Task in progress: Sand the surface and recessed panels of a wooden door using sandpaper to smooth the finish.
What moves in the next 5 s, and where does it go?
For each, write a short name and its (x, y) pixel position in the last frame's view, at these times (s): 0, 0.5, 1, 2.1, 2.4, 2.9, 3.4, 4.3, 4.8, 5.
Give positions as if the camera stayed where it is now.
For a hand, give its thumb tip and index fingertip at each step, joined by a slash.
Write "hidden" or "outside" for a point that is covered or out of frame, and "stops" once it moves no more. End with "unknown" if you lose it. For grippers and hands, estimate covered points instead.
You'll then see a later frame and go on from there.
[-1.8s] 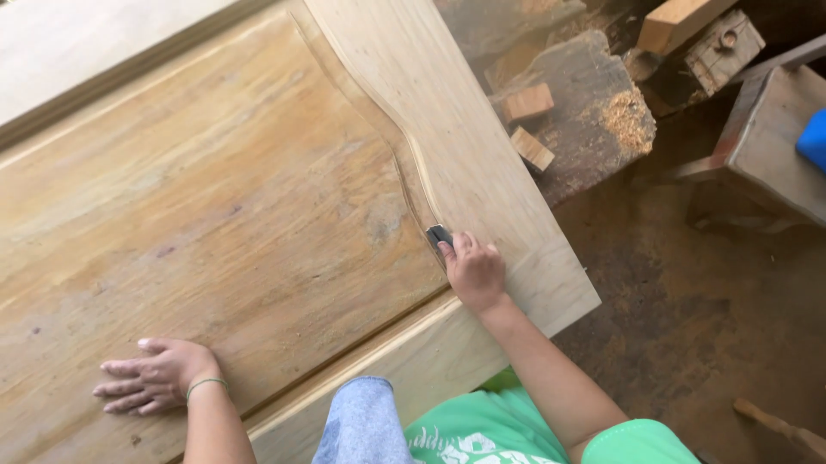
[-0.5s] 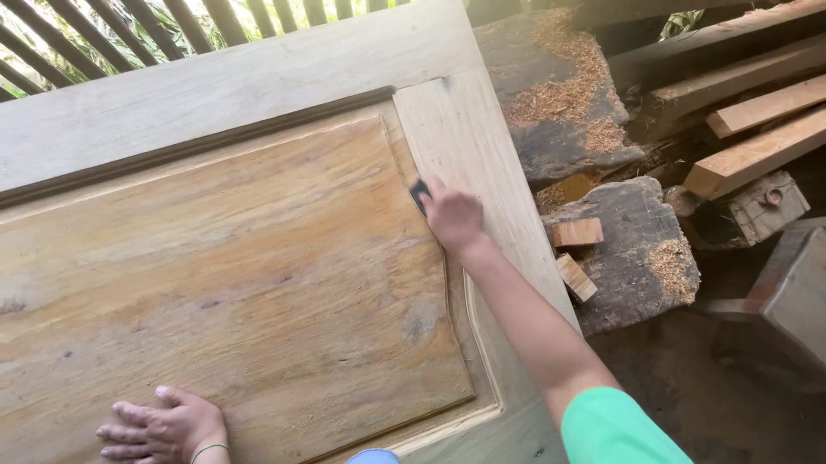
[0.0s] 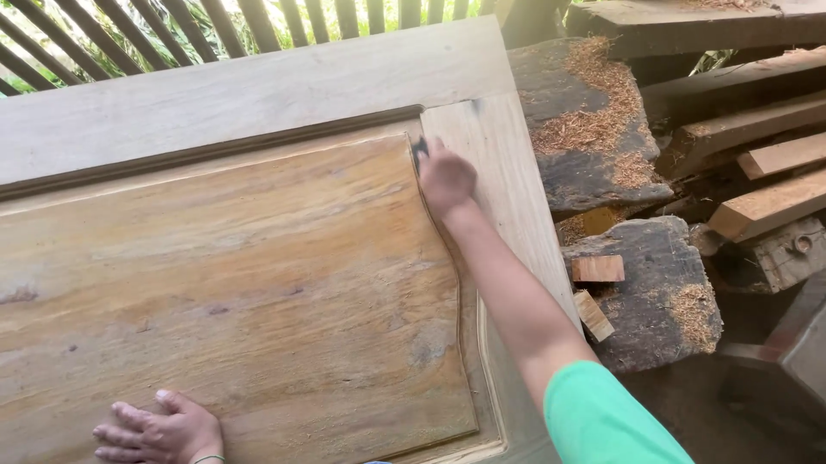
dark folded sandpaper: (419, 152) (416, 139) (423, 143) (440, 204) (424, 144) (411, 118) (436, 124) (439, 197) (426, 178) (430, 180)
right hand: (426, 152)/(429, 152) (422, 143)/(424, 139) (428, 139)/(429, 147) (445, 205)/(449, 203) (430, 143)/(435, 138) (422, 125)/(423, 122) (432, 118)/(440, 110) (438, 198)/(447, 209) (421, 173)/(430, 187) (426, 175)/(438, 190)

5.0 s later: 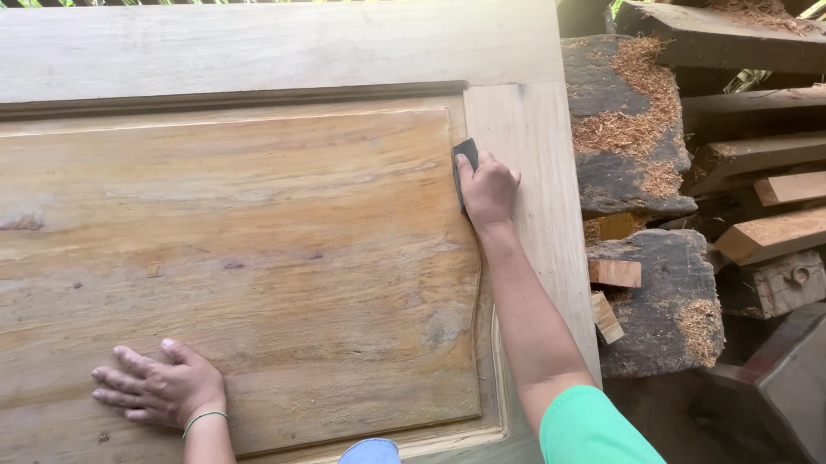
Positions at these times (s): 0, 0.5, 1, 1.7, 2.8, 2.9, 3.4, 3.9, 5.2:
dark folded sandpaper: (465, 162) (455, 124) (459, 144) (457, 103) (465, 130) (462, 143) (459, 138) (461, 145) (475, 216)
right hand: (462, 156)/(471, 174) (453, 123)/(457, 142) (456, 139)/(461, 156) (454, 103)/(460, 116) (463, 132)/(480, 131) (459, 140)/(477, 141) (459, 136)/(471, 142) (460, 145)/(469, 149) (470, 212)/(474, 210)

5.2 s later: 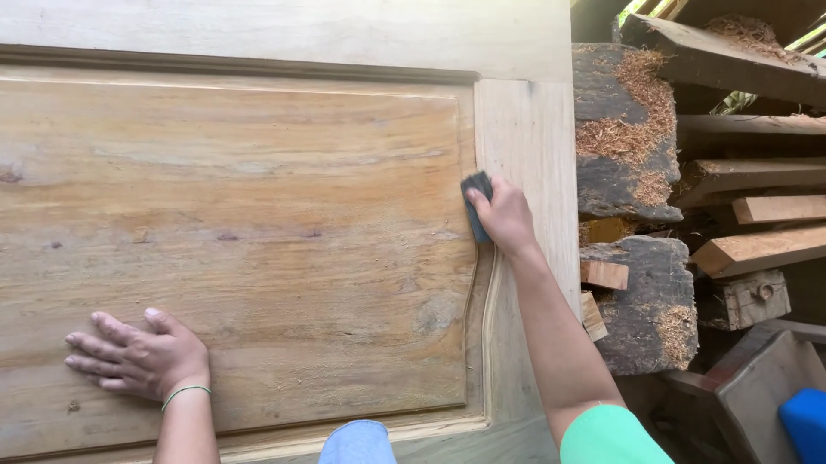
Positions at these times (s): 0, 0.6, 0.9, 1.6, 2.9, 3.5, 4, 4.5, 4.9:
dark folded sandpaper: (476, 198) (474, 195) (475, 204) (478, 225) (480, 279) (476, 282) (480, 269) (485, 247) (481, 262)
right hand: (472, 194)/(475, 192) (471, 189)/(479, 199) (475, 201)/(487, 211) (480, 225)/(484, 230) (475, 278)/(483, 271) (472, 281)/(496, 256) (477, 272)/(494, 246) (481, 243)/(494, 222) (478, 257)/(499, 232)

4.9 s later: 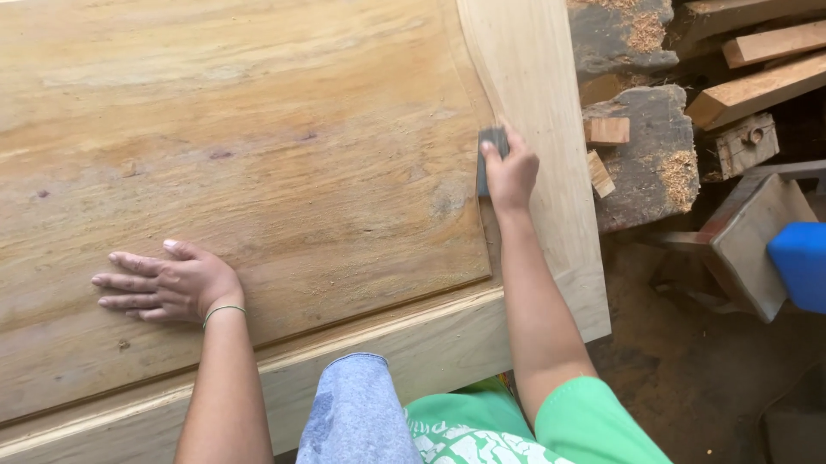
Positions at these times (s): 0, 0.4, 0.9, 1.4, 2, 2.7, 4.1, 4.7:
dark folded sandpaper: (490, 151) (491, 159) (489, 132) (485, 155) (489, 189) (486, 164) (485, 183) (483, 224)
right hand: (487, 146)/(505, 115) (488, 153)/(497, 129) (488, 126)/(502, 94) (483, 155)/(491, 125) (487, 188)/(499, 158) (481, 166)/(485, 141) (481, 183)/(488, 154) (483, 228)/(480, 207)

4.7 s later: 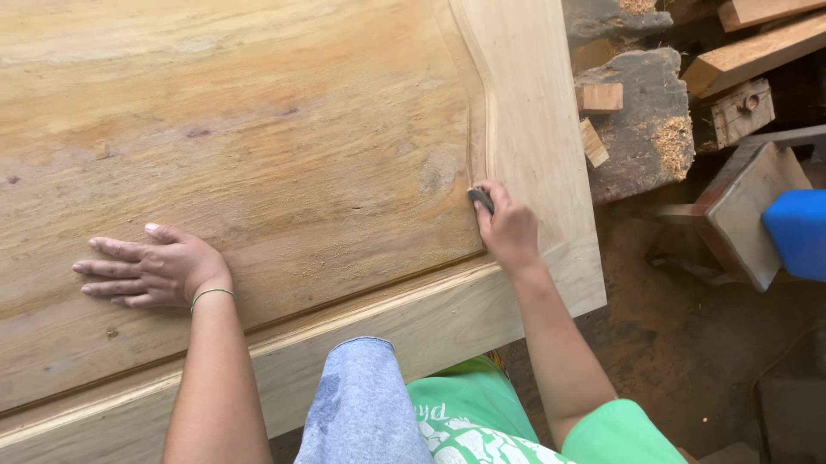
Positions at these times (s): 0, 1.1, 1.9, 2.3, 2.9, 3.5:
dark folded sandpaper: (480, 200) (479, 178) (486, 195) (495, 223) (568, 244) (518, 254)
left hand: (144, 225)/(85, 248) (143, 229)/(86, 253) (145, 227)/(87, 251) (140, 225)/(81, 249) (139, 220)/(87, 238) (463, 315)/(463, 274)
right hand: (480, 204)/(477, 182) (474, 173)/(479, 150) (481, 189)/(482, 167) (491, 217)/(497, 199) (581, 230)/(577, 217) (511, 259)/(514, 247)

